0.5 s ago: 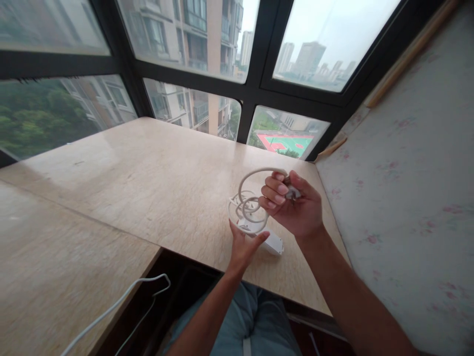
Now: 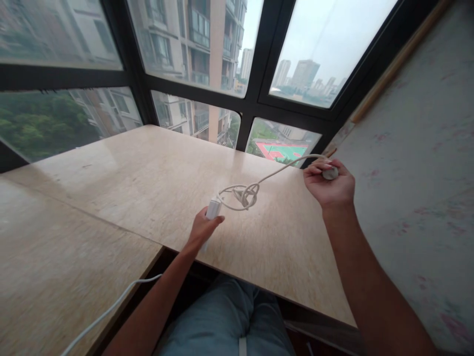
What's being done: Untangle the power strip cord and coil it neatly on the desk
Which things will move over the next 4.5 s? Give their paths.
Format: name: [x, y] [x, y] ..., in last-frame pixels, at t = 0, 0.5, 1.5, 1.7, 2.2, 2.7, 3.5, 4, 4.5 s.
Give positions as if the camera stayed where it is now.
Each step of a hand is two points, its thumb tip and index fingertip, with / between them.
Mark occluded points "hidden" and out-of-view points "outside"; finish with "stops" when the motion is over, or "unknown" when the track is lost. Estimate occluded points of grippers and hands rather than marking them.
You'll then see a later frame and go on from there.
white power strip with cord: [213, 210] [181, 215] [162, 202] [163, 206] [163, 204] [161, 201] [162, 212] stops
left hand: [223, 217]/[216, 217] [192, 224]/[185, 220] [177, 202]/[159, 196] [173, 206]/[157, 197] [173, 208]/[158, 200] [173, 208]/[157, 194] [262, 252]/[268, 248] [261, 255]/[267, 253] [261, 256]/[267, 255]
right hand: [329, 158]/[334, 164] [307, 192]/[314, 195] [236, 210]/[233, 211] [214, 212]/[212, 217] [190, 218]/[193, 219] [231, 219]/[230, 219] [310, 249]/[305, 245] [300, 251]/[294, 248] [301, 251]/[294, 248]

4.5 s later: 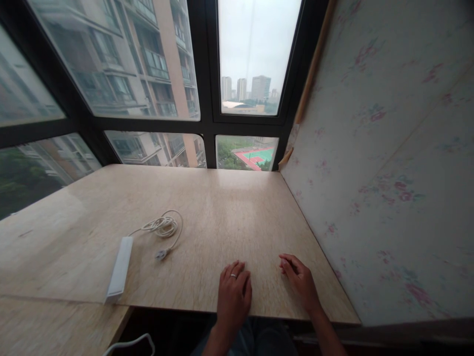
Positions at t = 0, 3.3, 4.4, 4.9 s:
right hand: [283, 261]/[278, 258] [302, 248]/[301, 246] [291, 284]/[275, 261] [277, 257]/[274, 249]

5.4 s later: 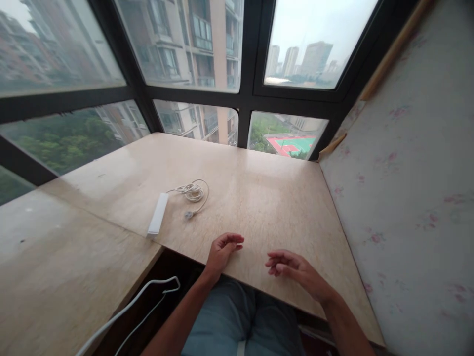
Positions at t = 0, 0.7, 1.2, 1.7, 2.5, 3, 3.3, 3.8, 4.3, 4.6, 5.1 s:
white power strip with cord: [159, 214] [163, 203] [178, 218] [233, 209] [242, 213] [199, 212] [192, 210] [185, 209] [176, 206] stops
left hand: [236, 242]/[240, 239] [167, 207]/[155, 198] [185, 200]/[181, 195] [255, 186]/[258, 168] [240, 217]/[256, 199] [219, 213]/[231, 202] [217, 216]/[225, 202] [210, 215]/[216, 202] [202, 211]/[207, 197] [201, 211]/[204, 197] [208, 216]/[211, 200]
right hand: [279, 269]/[269, 258] [286, 243]/[282, 238] [285, 242]/[281, 236] [286, 242]/[280, 235] [321, 226]/[315, 217] [318, 226]/[312, 220] [319, 225]/[306, 219] [310, 225]/[301, 219] [311, 226]/[305, 221] [311, 226]/[303, 220] [307, 228]/[301, 222]

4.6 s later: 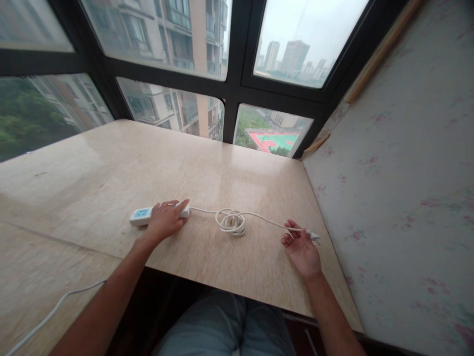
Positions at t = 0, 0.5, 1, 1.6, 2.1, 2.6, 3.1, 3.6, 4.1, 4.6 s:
left hand: [184, 217]/[187, 201] [193, 222]/[195, 204] [227, 221]/[231, 215] [239, 235]/[240, 222] [230, 231]/[235, 227] [223, 220]/[225, 216] [209, 203]/[215, 206] [226, 238]/[233, 221] [220, 232]/[225, 226] [221, 270]/[225, 252]
right hand: [302, 228]/[293, 222] [299, 232]/[292, 224] [287, 225]/[280, 218] [269, 209]/[262, 205] [245, 182]/[239, 185] [237, 191]/[237, 193] [230, 226]/[229, 219] [240, 235]/[236, 244] [248, 250]/[246, 254] [245, 251]/[243, 249]

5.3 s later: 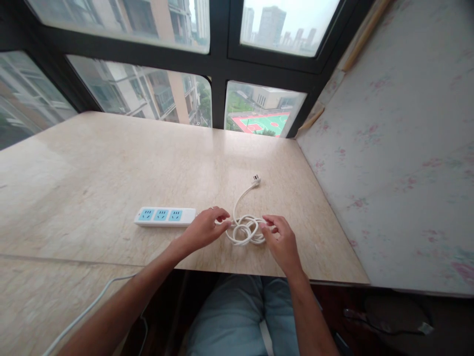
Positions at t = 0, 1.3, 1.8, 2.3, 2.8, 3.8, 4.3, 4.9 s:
left hand: [231, 224]/[231, 223] [231, 233]/[231, 228] [235, 235]/[235, 237] [249, 260]/[243, 245] [224, 221]/[224, 223] [229, 211]/[227, 213] [226, 208]/[225, 209] [227, 213]/[226, 212]
right hand: [263, 224]/[262, 218] [263, 237]/[264, 226] [266, 235]/[271, 222] [266, 234]/[272, 224] [280, 225]/[286, 216] [238, 227]/[237, 228] [276, 229]/[274, 227] [252, 241]/[247, 227]

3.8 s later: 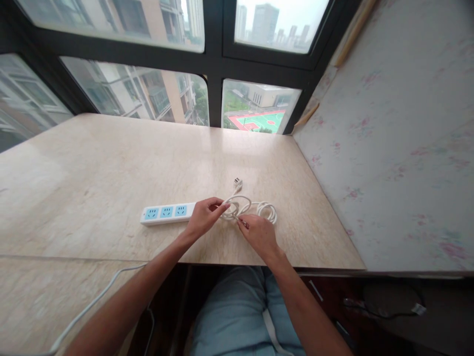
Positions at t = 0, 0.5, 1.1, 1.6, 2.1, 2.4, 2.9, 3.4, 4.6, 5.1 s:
left hand: [229, 205]/[227, 208] [226, 203]/[225, 204] [228, 208]/[227, 207] [226, 206]/[225, 207] [227, 206]/[225, 208] [229, 216]/[227, 208] [228, 212]/[224, 215] [227, 207]/[223, 210] [224, 208]/[221, 210] [217, 210]/[218, 200]
right hand: [239, 221]/[237, 223] [276, 220]/[273, 219] [252, 233]/[248, 220] [242, 222]/[241, 224] [256, 211]/[252, 217] [254, 208]/[250, 215] [236, 228]/[235, 230] [256, 211]/[252, 216] [339, 190]/[348, 194] [330, 190]/[333, 191]

